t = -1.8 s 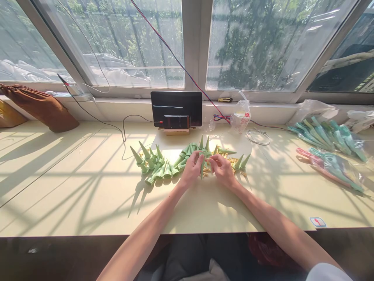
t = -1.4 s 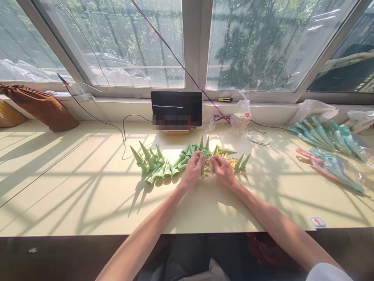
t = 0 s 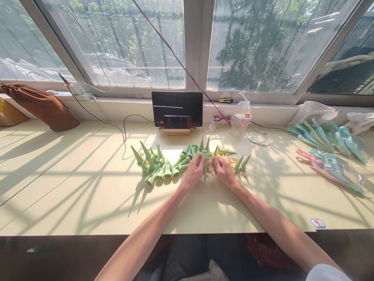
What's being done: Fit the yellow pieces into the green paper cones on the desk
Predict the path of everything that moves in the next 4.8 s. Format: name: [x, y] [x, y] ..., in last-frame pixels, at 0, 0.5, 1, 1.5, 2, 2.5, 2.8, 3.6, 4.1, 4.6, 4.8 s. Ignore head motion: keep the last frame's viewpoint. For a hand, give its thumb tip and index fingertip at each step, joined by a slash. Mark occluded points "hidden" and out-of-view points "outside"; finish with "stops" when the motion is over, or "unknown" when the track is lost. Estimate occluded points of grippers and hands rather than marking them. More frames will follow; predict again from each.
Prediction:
right hand: [213, 157]/[215, 169] [211, 158]/[213, 168] [209, 161]/[209, 165] [209, 161]/[208, 162] [210, 159]/[210, 158] [211, 159]/[211, 158] [210, 159]/[210, 159] [210, 157]/[214, 166] stops

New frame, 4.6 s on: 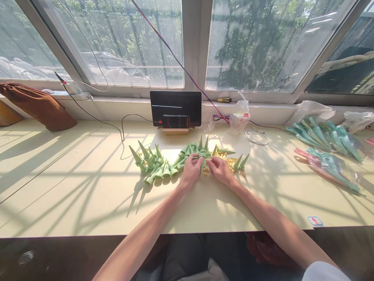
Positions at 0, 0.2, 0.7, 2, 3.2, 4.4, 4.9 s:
left hand: [205, 156]/[201, 157] [205, 156]/[201, 158] [204, 155]/[201, 155] [208, 157]/[205, 163] [208, 158]/[206, 161] [207, 157]/[205, 165] [207, 157]/[206, 162]
right hand: [207, 160]/[213, 169] [208, 161]/[211, 168] [208, 160]/[207, 160] [211, 158]/[210, 160] [211, 154]/[211, 164] stops

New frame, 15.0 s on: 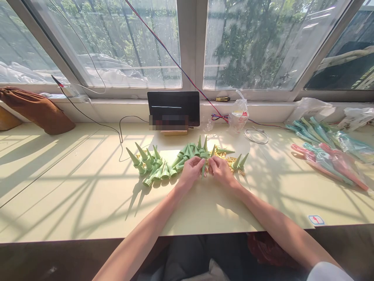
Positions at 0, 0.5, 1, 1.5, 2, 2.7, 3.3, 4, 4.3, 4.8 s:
right hand: [208, 159]/[212, 168] [209, 158]/[216, 166] [206, 160]/[206, 163] [207, 160]/[210, 169] [210, 157]/[214, 168] [207, 158]/[208, 163] [206, 160]/[211, 168] [206, 159]/[207, 162] [208, 159]/[208, 162] [209, 160]/[213, 169]

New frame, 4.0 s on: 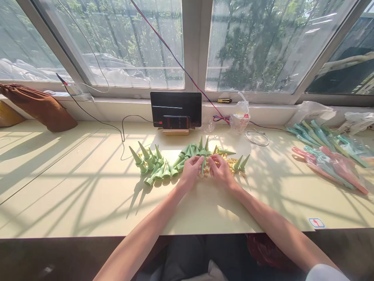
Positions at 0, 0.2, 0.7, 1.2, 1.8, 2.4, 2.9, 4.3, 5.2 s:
green paper cone: [203, 166] [202, 167] [203, 167] [210, 164] [210, 164] [202, 167] [203, 167] [202, 168] [208, 166]
left hand: [206, 157]/[205, 162] [206, 157]/[205, 163] [207, 158]/[206, 165] [210, 161]/[207, 162] [211, 162]/[209, 162] [205, 157]/[204, 161] [207, 159]/[205, 162] [206, 157]/[206, 163] [211, 162]/[207, 165]
right hand: [208, 159]/[209, 162] [209, 160]/[209, 163] [211, 161]/[215, 170] [212, 156]/[216, 168] [211, 158]/[217, 168] [209, 160]/[206, 161] [209, 161]/[213, 169] [211, 159]/[212, 166] [213, 156]/[217, 169]

